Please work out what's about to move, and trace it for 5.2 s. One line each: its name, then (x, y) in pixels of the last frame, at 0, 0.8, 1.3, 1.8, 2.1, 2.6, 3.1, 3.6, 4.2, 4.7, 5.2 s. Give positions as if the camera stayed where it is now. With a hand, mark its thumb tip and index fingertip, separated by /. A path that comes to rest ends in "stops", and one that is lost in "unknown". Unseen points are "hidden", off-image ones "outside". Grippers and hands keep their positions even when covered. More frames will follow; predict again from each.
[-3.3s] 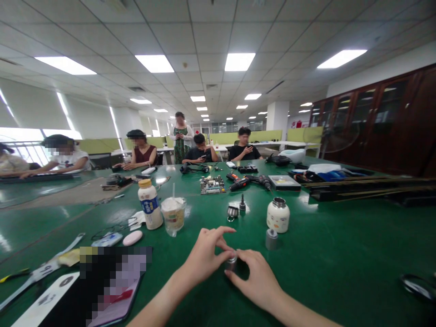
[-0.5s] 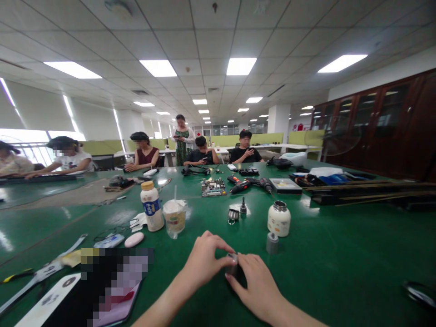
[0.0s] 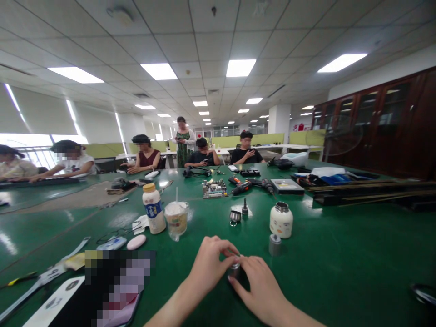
left hand: (238, 258)/(240, 256) (224, 245)/(219, 240) (231, 255)/(223, 244) (232, 257)/(230, 247) (238, 276)/(229, 247) (238, 279)/(239, 261) (234, 273)/(235, 256) (239, 277)/(240, 262) (240, 277)/(240, 260) (239, 276)/(239, 266) (239, 276)/(240, 260)
right hand: (235, 276)/(233, 266) (235, 277)/(233, 263) (235, 276)/(232, 262) (235, 277)/(231, 263) (245, 269)/(237, 243) (237, 250)/(234, 254) (248, 259)/(241, 246) (239, 253)/(233, 253) (240, 248)/(232, 234) (233, 257)/(232, 245) (244, 244)/(247, 243)

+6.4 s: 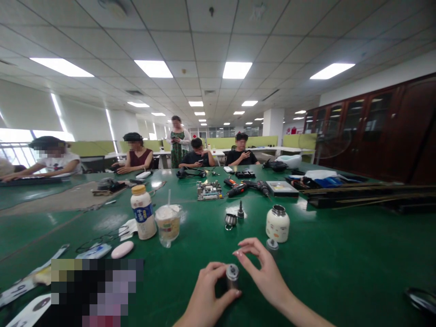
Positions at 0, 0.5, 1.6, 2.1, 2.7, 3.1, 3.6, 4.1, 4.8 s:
right hand: (239, 253)/(240, 248) (242, 253)/(247, 254) (233, 268)/(226, 258) (232, 269)/(230, 254) (244, 264)/(244, 252) (233, 264)/(232, 252) (237, 252)/(235, 245) (236, 255)/(238, 245) (234, 261)/(234, 253)

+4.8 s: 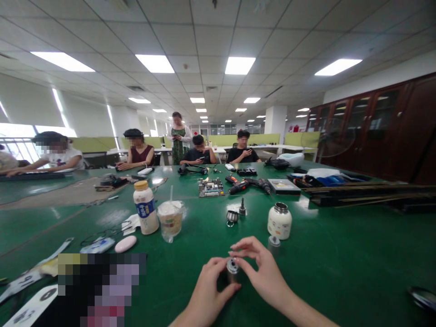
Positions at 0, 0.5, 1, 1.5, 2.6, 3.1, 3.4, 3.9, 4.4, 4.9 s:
right hand: (236, 257)/(237, 250) (238, 251)/(238, 247) (240, 249)/(245, 241) (243, 252)/(246, 244) (235, 257)/(235, 254) (246, 264)/(243, 261) (237, 257)/(237, 252) (238, 253)/(237, 248) (239, 254)/(239, 247) (244, 256)/(245, 252)

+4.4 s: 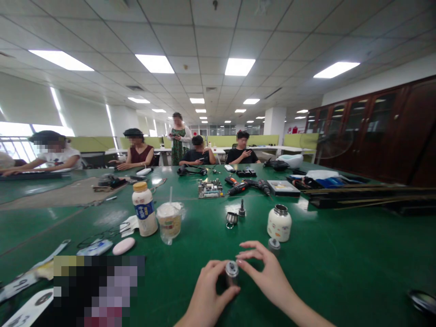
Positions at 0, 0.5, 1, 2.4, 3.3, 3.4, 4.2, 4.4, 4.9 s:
left hand: (236, 289)/(237, 266) (234, 287)/(234, 264) (237, 291)/(238, 267) (219, 267)/(222, 265) (231, 266)/(238, 247) (232, 267)/(234, 243) (217, 266)/(219, 248) (219, 266)/(218, 249) (231, 267)/(232, 248)
right hand: (239, 257)/(239, 249) (244, 258)/(245, 255) (239, 256)/(240, 249) (230, 286)/(231, 273) (228, 285)/(232, 273) (229, 285)/(232, 274) (229, 286)/(231, 274) (229, 287)/(231, 275) (229, 287)/(234, 278)

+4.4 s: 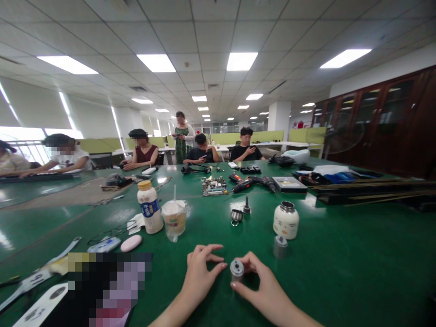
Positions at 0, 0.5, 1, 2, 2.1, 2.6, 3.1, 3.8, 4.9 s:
left hand: (225, 263)/(223, 247) (237, 265)/(238, 246) (238, 265)/(238, 241) (224, 264)/(220, 246) (225, 268)/(221, 245) (240, 267)/(235, 247) (238, 264)/(234, 241) (224, 249)/(220, 240) (238, 264)/(235, 252)

